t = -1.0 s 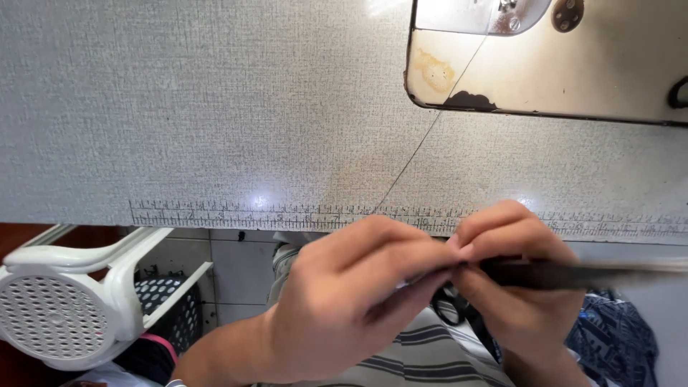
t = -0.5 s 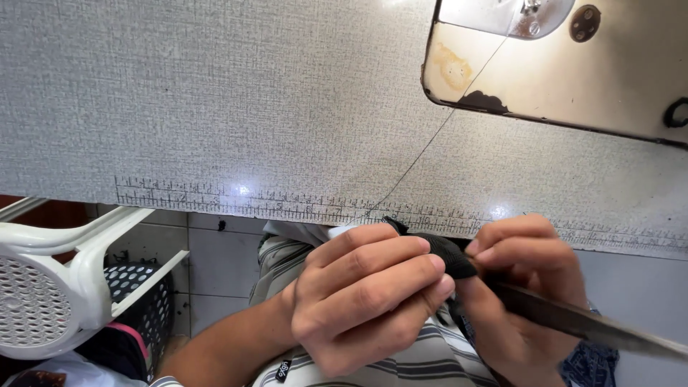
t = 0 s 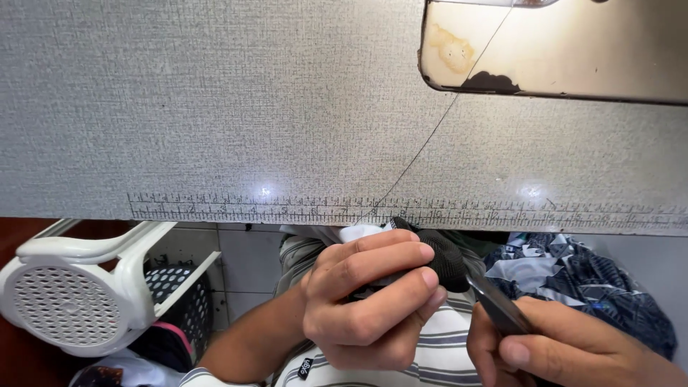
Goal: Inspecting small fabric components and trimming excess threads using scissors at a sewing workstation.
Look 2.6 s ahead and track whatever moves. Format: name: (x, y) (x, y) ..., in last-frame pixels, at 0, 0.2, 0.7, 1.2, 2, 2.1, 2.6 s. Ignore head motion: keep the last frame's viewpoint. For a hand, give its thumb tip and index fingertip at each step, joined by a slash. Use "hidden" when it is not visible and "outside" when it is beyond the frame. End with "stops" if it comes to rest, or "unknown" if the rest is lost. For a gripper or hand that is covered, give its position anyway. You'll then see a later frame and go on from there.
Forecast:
black fabric piece with white label: (435, 256) (437, 255) (441, 255) (448, 254) (453, 251) stops
left hand: (433, 281)/(424, 294) (433, 287)/(422, 306) (442, 287)/(427, 307) (444, 288)/(436, 300) (451, 283)/(437, 295) (448, 285)/(439, 294) (441, 291)/(449, 282)
right hand: (502, 346)/(491, 384) (496, 348)/(492, 385) (482, 333)/(485, 369) (481, 314)/(482, 341) (487, 327)/(489, 364) (488, 327)/(489, 362) (489, 324)/(491, 358)

